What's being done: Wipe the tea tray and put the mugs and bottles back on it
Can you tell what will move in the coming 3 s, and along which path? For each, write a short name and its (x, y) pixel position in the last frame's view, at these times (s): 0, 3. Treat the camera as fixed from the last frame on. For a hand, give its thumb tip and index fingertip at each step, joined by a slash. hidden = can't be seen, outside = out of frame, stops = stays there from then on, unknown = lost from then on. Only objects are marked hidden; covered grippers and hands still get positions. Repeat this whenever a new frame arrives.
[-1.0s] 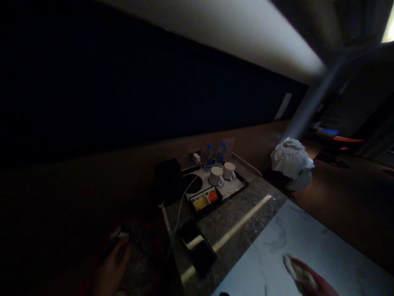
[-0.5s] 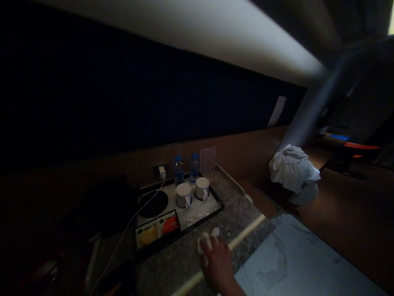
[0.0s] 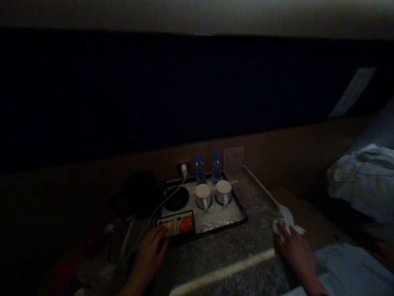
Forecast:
white wiping cloth: (284, 230) (243, 183)
left hand: (165, 241)/(167, 231) (234, 148)/(234, 149)
right hand: (278, 235)/(278, 224) (250, 192)/(242, 180)

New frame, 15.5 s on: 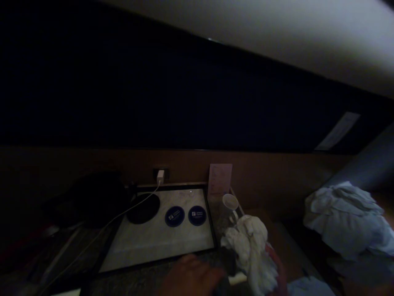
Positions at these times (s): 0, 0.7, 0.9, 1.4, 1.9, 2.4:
white wiping cloth: (249, 247) (182, 202) (182, 204) (164, 195) (192, 193) (169, 222)
left hand: outside/(218, 280) (148, 216)/(137, 208) (148, 215)/(140, 208) (156, 216)/(151, 201) stops
right hand: (264, 243)/(251, 247) (183, 206)/(180, 194) (183, 208)/(179, 197) (164, 207)/(156, 197) (196, 201)/(192, 195) (169, 238)/(161, 230)

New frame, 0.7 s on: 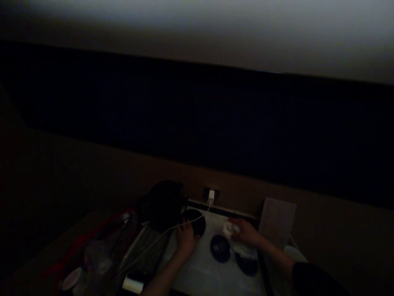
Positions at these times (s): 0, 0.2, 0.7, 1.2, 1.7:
white wiping cloth: (233, 232) (230, 234) (210, 214) (240, 223) (214, 250)
left hand: (196, 233)/(186, 220) (196, 232)/(189, 221) (202, 237)/(198, 217) stops
right hand: (235, 239)/(229, 220) (233, 241)/(227, 223) (210, 229)/(203, 214) (244, 235)/(239, 225) (215, 271)/(206, 256)

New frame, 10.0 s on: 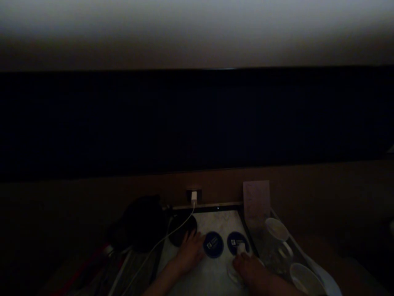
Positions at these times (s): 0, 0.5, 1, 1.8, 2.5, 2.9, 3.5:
white wiping cloth: (239, 263) (255, 270) (255, 270) (255, 270) (255, 270) (244, 267) (244, 272)
water bottle with blue cap: hidden hidden (219, 275) (213, 205) stops
water bottle with blue cap: hidden hidden outside (235, 204) stops
left hand: (203, 256)/(206, 237) outside (221, 263)/(216, 243) (218, 193)/(209, 186) (214, 216)/(210, 213) (196, 293)/(196, 280) outside
right hand: (246, 285)/(233, 268) outside outside (237, 194)/(237, 191) (243, 229)/(237, 213) outside/(233, 264) outside/(233, 272)

